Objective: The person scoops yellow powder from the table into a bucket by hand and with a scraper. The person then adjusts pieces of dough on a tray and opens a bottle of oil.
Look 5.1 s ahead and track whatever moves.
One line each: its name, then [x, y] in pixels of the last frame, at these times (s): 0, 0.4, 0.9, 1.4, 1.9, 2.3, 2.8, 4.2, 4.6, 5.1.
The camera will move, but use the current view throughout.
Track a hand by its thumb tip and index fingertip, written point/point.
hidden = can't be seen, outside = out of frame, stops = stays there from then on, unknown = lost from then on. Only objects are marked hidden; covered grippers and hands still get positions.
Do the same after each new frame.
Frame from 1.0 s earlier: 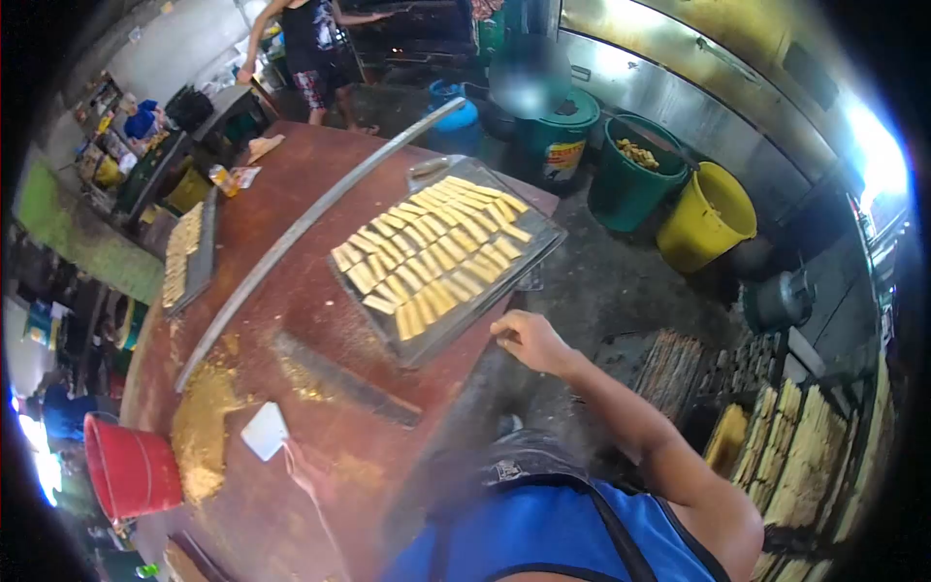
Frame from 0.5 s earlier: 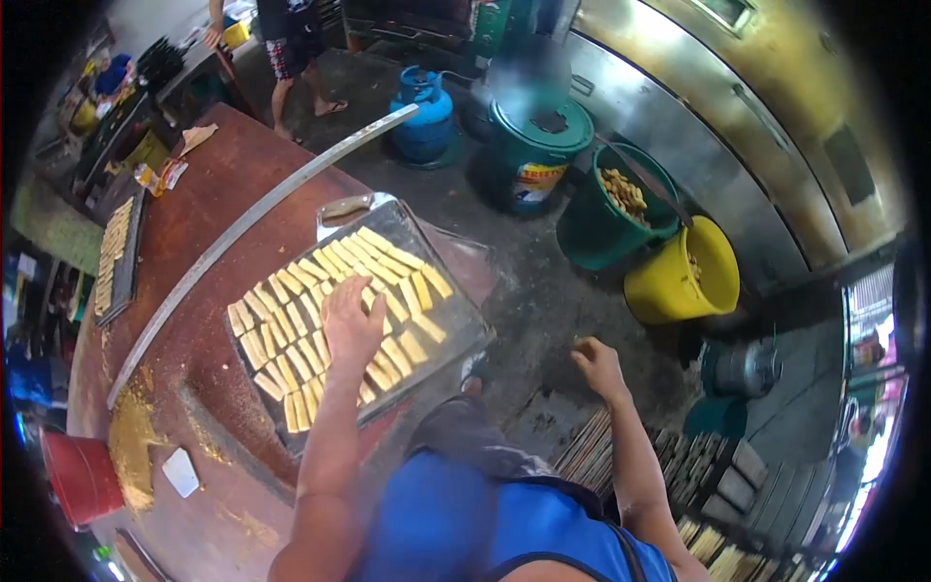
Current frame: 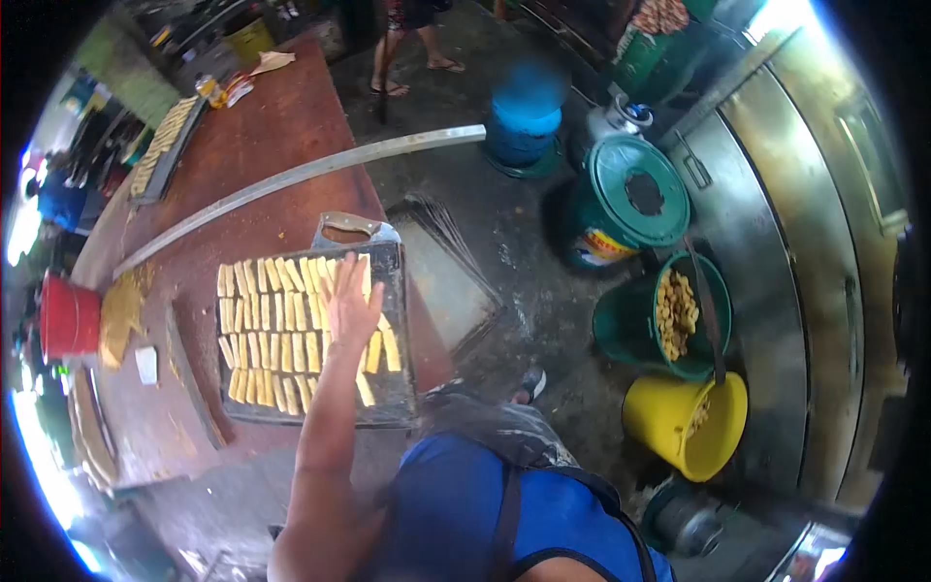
small plastic bottle of yellow liquid: [211, 90] [211, 90] [211, 90] [211, 90] [216, 98] [216, 112] [406, 125] hidden hidden hidden
black bottle cap: hidden hidden hidden hidden [199, 92] [194, 105] [402, 146] hidden hidden hidden
left hand: [379, 286]/[363, 258] [366, 277]/[342, 263] [355, 266]/[328, 261] [335, 183]/[320, 178] [326, 137]/[295, 156] [323, 139]/[295, 156] [415, 134]/[389, 148] outside outside outside
right hand: [591, 471]/[589, 475] [645, 263]/[644, 261] [552, 141]/[548, 138] [280, 78]/[275, 70] [204, 104]/[207, 86] [218, 110]/[209, 122] [425, 134]/[384, 140] unknown

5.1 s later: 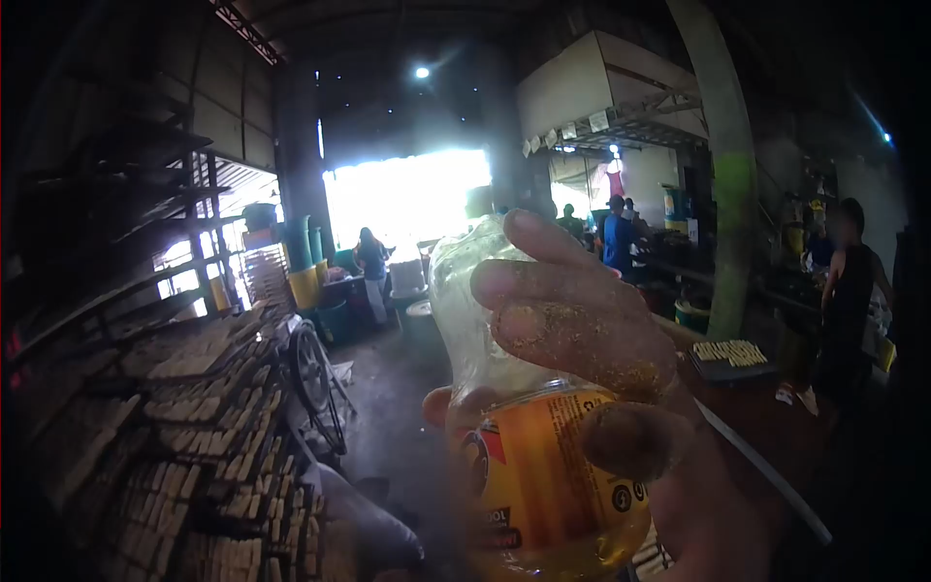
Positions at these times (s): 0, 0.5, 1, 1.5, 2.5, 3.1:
small plastic bottle of yellow liquid: [541, 415] [423, 274] [404, 251] [444, 310] [454, 283] [473, 274]

